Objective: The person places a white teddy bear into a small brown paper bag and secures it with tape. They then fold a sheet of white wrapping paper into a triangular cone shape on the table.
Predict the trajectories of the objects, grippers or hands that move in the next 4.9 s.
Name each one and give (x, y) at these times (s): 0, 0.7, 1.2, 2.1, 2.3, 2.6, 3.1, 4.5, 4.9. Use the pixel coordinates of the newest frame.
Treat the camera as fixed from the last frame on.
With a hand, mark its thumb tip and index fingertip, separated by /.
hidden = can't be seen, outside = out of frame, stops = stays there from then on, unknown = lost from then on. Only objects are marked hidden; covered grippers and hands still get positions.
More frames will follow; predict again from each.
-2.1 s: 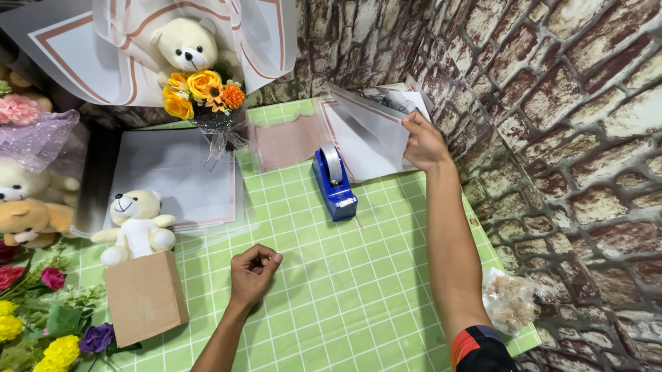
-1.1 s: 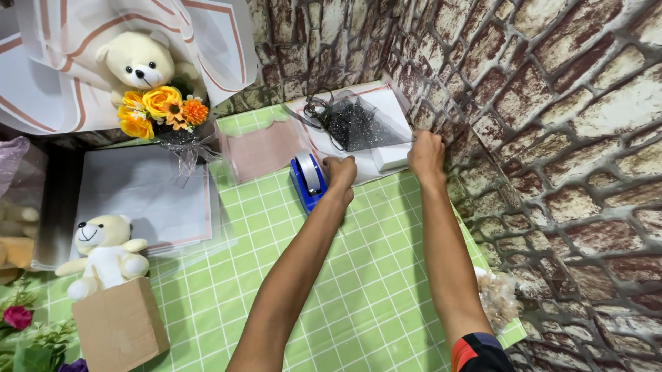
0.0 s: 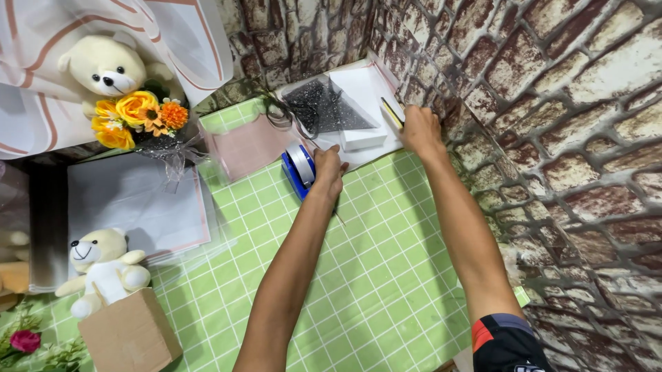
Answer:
white wrapping sheet with pink border: hidden hidden hidden hidden hidden (359, 109) (340, 99) (381, 70) (333, 158)
white rectangular block: (359, 106) (359, 106) (367, 97) (396, 190) (404, 188) (408, 187) (418, 188) stops
yellow and black utility knife: (393, 114) (440, 210) (457, 226) stops
black glitter mesh wrap: (323, 106) (323, 106) (323, 106) (323, 106) (323, 106) (345, 93) (328, 80) (320, 103) (320, 103)
stack of white wrapping sheets: (346, 129) (368, 125) (367, 115) (364, 109) (362, 107) (364, 102) (361, 98) (368, 118) (368, 109)
left hand: (338, 145)/(319, 151) (338, 138)/(323, 147) (334, 136)/(315, 144) (327, 134)/(314, 144) (321, 136)/(312, 142) (330, 110)/(332, 112) (350, 125)/(357, 117) (370, 149)/(359, 139) (312, 133)/(334, 140)
right hand: (401, 133)/(403, 124) (450, 215)/(443, 201) (343, 142)/(372, 95) (392, 236)/(414, 188) (407, 232)/(423, 201) (403, 188)/(411, 161) (372, 126)/(377, 121) (431, 63)/(427, 60) (361, 202)/(340, 195)

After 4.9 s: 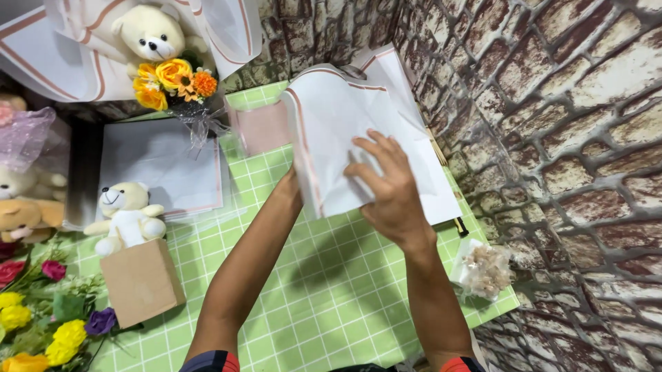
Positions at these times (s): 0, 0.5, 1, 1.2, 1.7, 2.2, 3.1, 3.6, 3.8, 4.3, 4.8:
white wrapping sheet with pink border: (346, 139) (280, 247) (276, 276) (271, 275) (273, 275) (287, 264) (284, 270) (282, 256) (276, 264) (271, 264) (271, 264)
left hand: (330, 115)/(350, 126) (190, 230)/(246, 211) (228, 260)/(220, 254) (228, 252)/(223, 249) (219, 250)/(216, 246) (208, 235)/(181, 223) (255, 259)/(227, 234) (297, 271)/(276, 240) (294, 278)/(277, 244) (283, 273)/(268, 252) (303, 293)/(273, 252)
right hand: (368, 181)/(349, 171) (261, 282)/(253, 256) (282, 278)/(279, 247) (293, 266)/(299, 235) (329, 232)/(329, 231) (343, 232)/(343, 237) (328, 221)/(331, 225) (336, 222)/(342, 224) (344, 215)/(333, 231) (306, 255)/(300, 240) (303, 261)/(299, 241)

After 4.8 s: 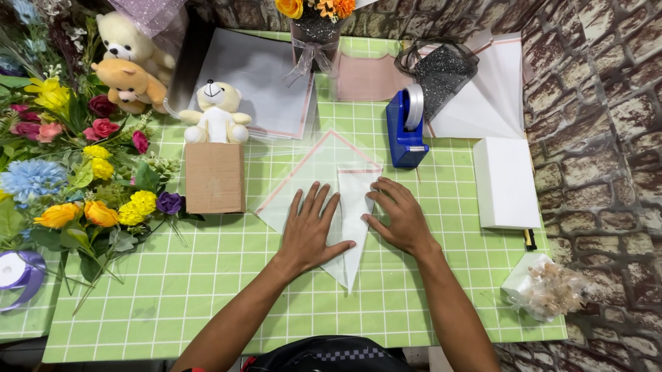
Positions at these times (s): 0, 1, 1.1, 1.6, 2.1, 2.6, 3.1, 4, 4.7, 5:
left hand: (357, 244)/(339, 196) (353, 250)/(339, 194) (349, 249)/(336, 191) (352, 263)/(352, 209) (356, 267)/(350, 212) (355, 271)/(354, 213) (358, 279)/(349, 208) (351, 282)/(345, 210) (294, 201)/(278, 157) (279, 207)/(286, 164)
right hand: (364, 215)/(367, 195) (358, 221)/(362, 190) (359, 222)/(362, 190) (350, 225)/(350, 193) (343, 232)/(344, 183) (344, 230)/(343, 179) (341, 239)/(338, 182) (336, 244)/(331, 184) stops

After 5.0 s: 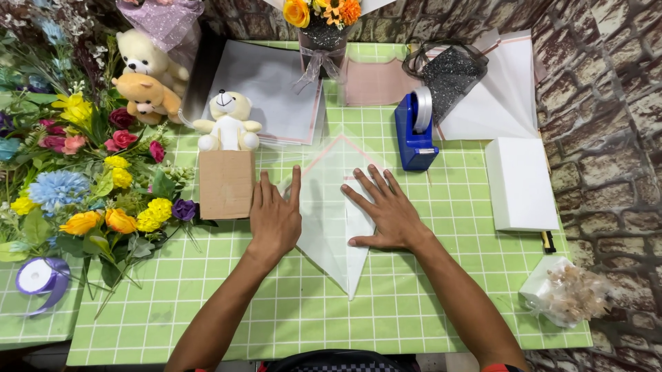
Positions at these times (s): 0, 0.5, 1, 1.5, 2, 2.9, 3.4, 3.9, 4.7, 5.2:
left hand: (290, 213)/(296, 169) (290, 187)/(301, 181) (293, 203)/(293, 205) (334, 196)/(321, 191) (346, 234)/(333, 192) (356, 234)/(344, 186) (350, 223)/(346, 185) (352, 226)/(346, 184) stops
right hand: (347, 247)/(341, 187) (347, 246)/(340, 188) (348, 247)/(340, 188) (347, 247)/(341, 188) (346, 247)/(346, 182) (350, 225)/(349, 180) (357, 222)/(350, 180) (357, 223)/(350, 181) (351, 229)/(351, 182) (350, 229)/(350, 182)

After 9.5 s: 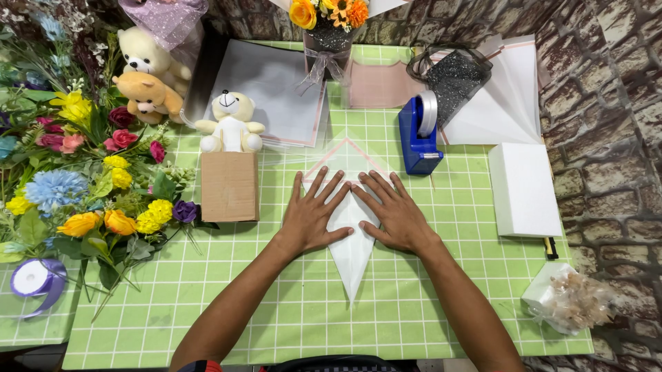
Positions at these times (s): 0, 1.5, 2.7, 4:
piece of clear tape: hidden hidden (434, 171) (370, 181)
right hand: (358, 225)/(349, 187) (370, 279)/(370, 275) (433, 180)/(435, 181) (379, 188)/(390, 180)

